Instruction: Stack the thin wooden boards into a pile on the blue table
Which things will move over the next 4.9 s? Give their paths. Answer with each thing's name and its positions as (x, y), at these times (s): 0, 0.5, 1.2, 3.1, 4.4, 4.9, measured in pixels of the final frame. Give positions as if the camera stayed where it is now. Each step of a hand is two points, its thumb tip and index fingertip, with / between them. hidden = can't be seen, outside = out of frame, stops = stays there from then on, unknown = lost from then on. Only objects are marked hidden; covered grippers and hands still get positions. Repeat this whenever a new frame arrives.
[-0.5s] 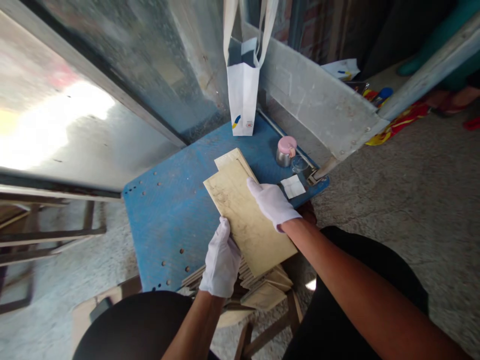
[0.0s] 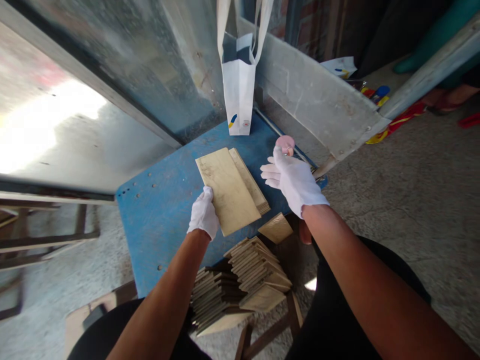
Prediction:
thin wooden board: (228, 191) (236, 182) stops
thin wooden board: (276, 228) (276, 228) (276, 228) (276, 228) (282, 230) (284, 237)
left hand: (208, 188)/(217, 187) (220, 176)/(227, 178) (222, 178)/(225, 186) (265, 207)/(231, 186) (273, 233)/(271, 229) (283, 242)/(283, 240)
right hand: (273, 143)/(267, 163) (274, 137)/(267, 159) (276, 134)/(266, 157) (281, 131)/(276, 155) unknown

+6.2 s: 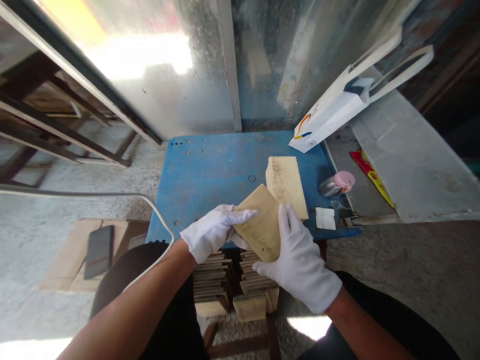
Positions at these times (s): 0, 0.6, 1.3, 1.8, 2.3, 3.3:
thin wooden board: (262, 223) (295, 205) (290, 186) (287, 187) (288, 187) (274, 193)
left hand: (258, 213)/(261, 220) (259, 218)/(256, 220) (252, 275)/(260, 261) (252, 272)/(252, 265) (253, 281)/(254, 273) (244, 292)/(243, 279)
right hand: (258, 262)/(283, 205) (276, 206)/(306, 178) (271, 184)/(305, 167) (270, 185)/(303, 168) (280, 174)/(297, 177) (269, 250)/(269, 250)

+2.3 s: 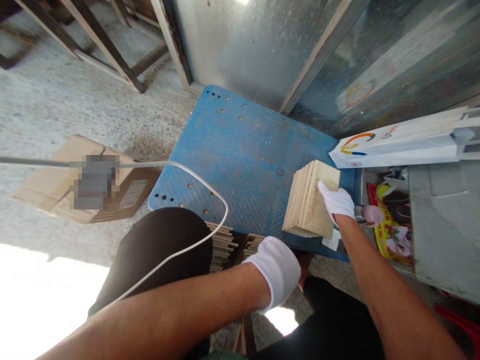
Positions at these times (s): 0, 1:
thin wooden board: (321, 199) (328, 209)
left hand: (284, 288)/(281, 278) (264, 291)/(261, 275)
right hand: (319, 183)/(331, 193) (307, 264)/(291, 256)

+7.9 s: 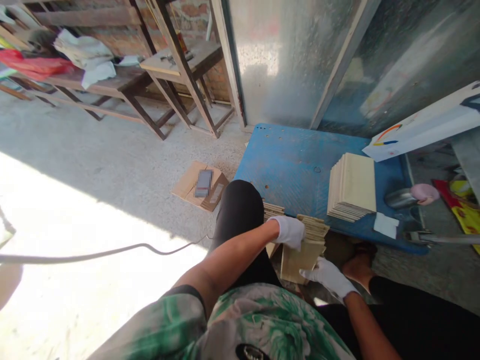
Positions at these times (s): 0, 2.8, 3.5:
thin wooden board: (298, 261) (291, 187) (297, 194)
left hand: (298, 250)/(295, 248) (306, 151)/(306, 154) (317, 158)/(317, 160)

